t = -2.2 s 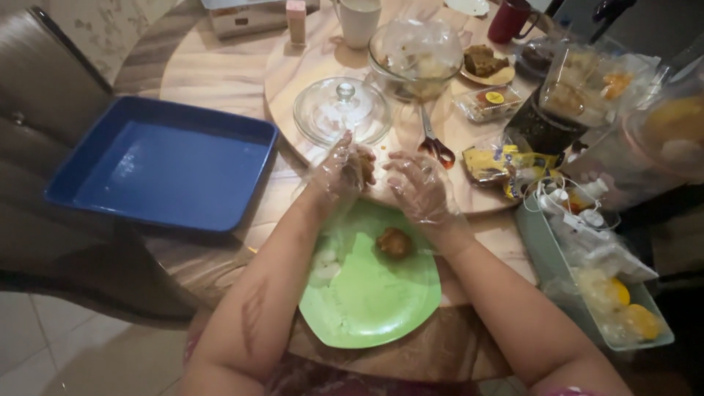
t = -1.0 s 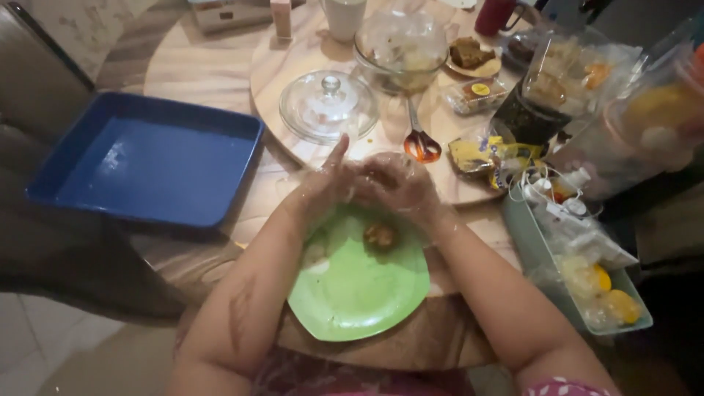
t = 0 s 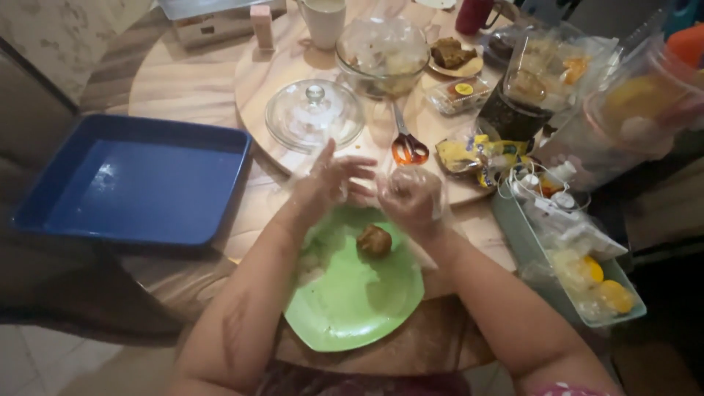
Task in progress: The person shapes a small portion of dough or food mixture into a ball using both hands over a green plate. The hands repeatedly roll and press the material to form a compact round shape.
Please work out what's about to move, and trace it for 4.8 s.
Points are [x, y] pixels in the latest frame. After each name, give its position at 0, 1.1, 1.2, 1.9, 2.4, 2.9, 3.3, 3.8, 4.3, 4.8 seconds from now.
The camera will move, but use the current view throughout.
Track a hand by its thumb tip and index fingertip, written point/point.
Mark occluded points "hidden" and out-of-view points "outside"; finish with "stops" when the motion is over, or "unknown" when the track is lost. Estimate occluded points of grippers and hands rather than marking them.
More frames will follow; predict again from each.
brown dough ball: [405, 192] [348, 171] [348, 172] [360, 180] [371, 188] [416, 169] [355, 180] [325, 175] [371, 189] [405, 174]
left hand: [326, 135]/[374, 163] [355, 156]/[353, 148] [354, 156]/[352, 146] [333, 142]/[325, 150] [337, 142]/[378, 161] [335, 147]/[372, 171] [346, 149]/[375, 167] [340, 146]/[340, 151] [336, 127]/[381, 173] [319, 135]/[361, 165]
right hand: [375, 181]/[402, 203] [391, 146]/[386, 137] [390, 146]/[386, 137] [385, 146]/[383, 143] [358, 188]/[363, 173] [394, 158]/[406, 180] [368, 182]/[365, 166] [380, 158]/[372, 153] [365, 186]/[362, 171] [374, 157]/[397, 176]

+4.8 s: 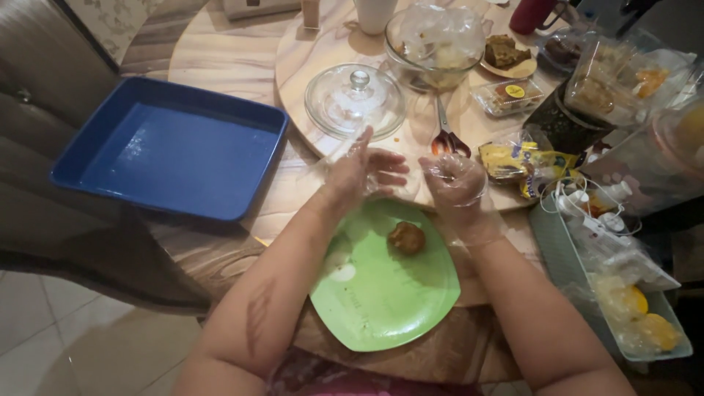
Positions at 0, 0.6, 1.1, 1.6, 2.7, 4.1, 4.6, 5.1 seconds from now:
brown dough ball: [449, 176] [435, 177] stops
right hand: [418, 154]/[439, 177] [406, 174]/[419, 178] [408, 173]/[415, 177] [408, 173]/[413, 178] [411, 172]/[416, 177] [413, 172]/[418, 179] stops

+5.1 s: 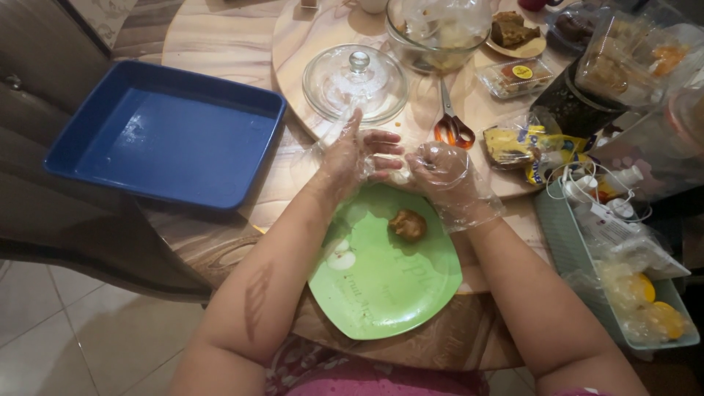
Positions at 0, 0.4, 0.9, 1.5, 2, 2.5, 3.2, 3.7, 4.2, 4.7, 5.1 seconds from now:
brown dough ball: [438, 163] [438, 163] [437, 163] [439, 163] [439, 163] [442, 160] [390, 170] [375, 156] [347, 145] [372, 154] [374, 157]
brown dough lump: [408, 225] [408, 225] [408, 225] [408, 225] [408, 225] [408, 225] [408, 225] [408, 225] [400, 225] [403, 184] [425, 197]
left hand: [353, 107]/[398, 140] [353, 108]/[398, 140] [353, 107]/[398, 139] [354, 107]/[398, 140] [355, 107]/[399, 140] [355, 109]/[400, 141] [378, 119]/[406, 152] [394, 123]/[389, 148] [352, 104]/[353, 119] [380, 117]/[392, 146] [380, 117]/[391, 144]
right hand: [415, 157]/[422, 167] [413, 156]/[421, 167] [413, 158]/[420, 167] [413, 158]/[417, 163] [413, 158]/[419, 166] [425, 159]/[422, 164] [381, 185]/[377, 157] [416, 166]/[409, 137] [399, 261]/[394, 214] [386, 210]/[384, 182] [405, 198]/[421, 206]

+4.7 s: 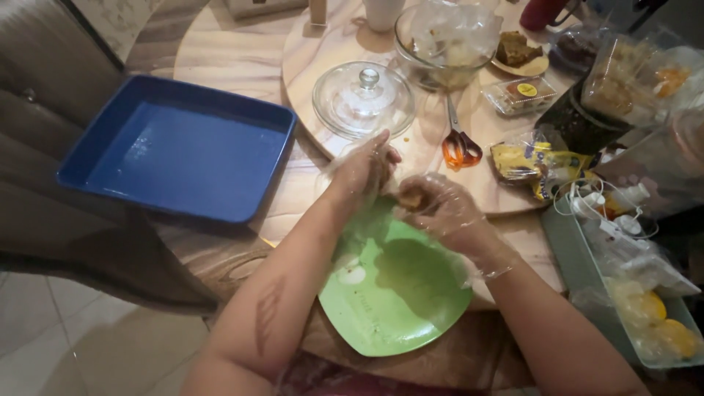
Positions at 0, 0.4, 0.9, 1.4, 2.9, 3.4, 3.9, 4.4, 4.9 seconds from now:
brown dough ball: [382, 168] [383, 171] [410, 181] [386, 168] [466, 172] [487, 190] [407, 182] [448, 203] [469, 192]
brown dough lump: [414, 199] [436, 212] [418, 184] hidden hidden hidden hidden hidden hidden
left hand: [390, 133]/[401, 160] [390, 132]/[400, 158] [413, 155]/[428, 170] [400, 158]/[395, 160] [421, 176]/[436, 181] [408, 154]/[440, 169] [415, 145]/[412, 163] [413, 145]/[476, 168] [423, 178]/[454, 169]
right hand: [397, 224]/[395, 196] [415, 213]/[432, 221] [404, 193]/[417, 146] [438, 157]/[432, 148] [438, 164]/[444, 159] [451, 186]/[465, 198] [469, 176]/[461, 160] [425, 207]/[428, 188] [444, 178]/[452, 200]

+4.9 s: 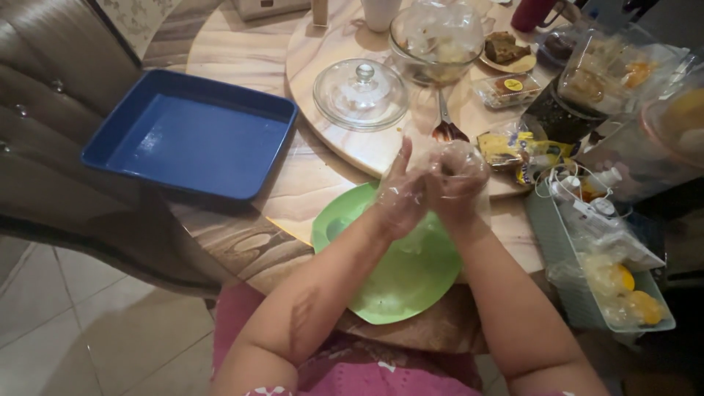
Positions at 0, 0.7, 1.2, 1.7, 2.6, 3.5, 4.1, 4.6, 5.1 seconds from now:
brown dough ball: [451, 167] [407, 170] [401, 166] [406, 176] [446, 173] [420, 176] [409, 171] [430, 168] [452, 170]
left hand: [409, 154]/[439, 147] [405, 131]/[424, 145] [400, 139]/[417, 145] [395, 136]/[411, 131] [407, 137]/[438, 165] [419, 160]/[428, 145] [390, 143]/[419, 127] [377, 134]/[410, 122] [424, 137]/[460, 151]
right hand: [429, 155]/[437, 175] [418, 160]/[424, 164] [395, 159]/[396, 150] [395, 166]/[400, 152] [444, 160]/[444, 173] [422, 184]/[430, 151] [401, 176]/[399, 151] [409, 159]/[422, 175] [468, 140]/[455, 153]

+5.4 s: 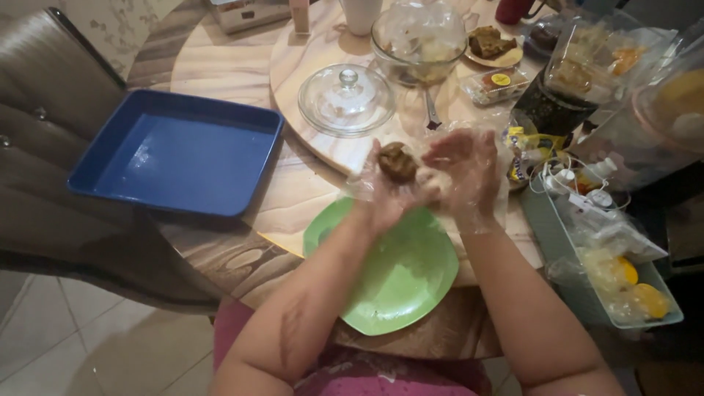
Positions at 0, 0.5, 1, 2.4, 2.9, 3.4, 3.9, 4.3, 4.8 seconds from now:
brown dough ball: [396, 163] [399, 169] [418, 174] [353, 146] [345, 146] [361, 146] [352, 143] [353, 151] [357, 152]
left hand: [376, 143]/[406, 154] [405, 151]/[402, 159] [400, 141]/[430, 160] [371, 139]/[406, 143] [355, 128]/[349, 131] [389, 158]/[375, 134] [384, 137]/[367, 130] [380, 143]/[367, 140] [379, 145]/[368, 141]
right hand: [496, 132]/[445, 141] [484, 133]/[442, 146] [423, 159]/[430, 151] [406, 170]/[415, 163] [441, 140]/[438, 146] [417, 149]/[415, 161] [416, 152]/[414, 154] [412, 156]/[410, 158] [407, 159]/[406, 161]

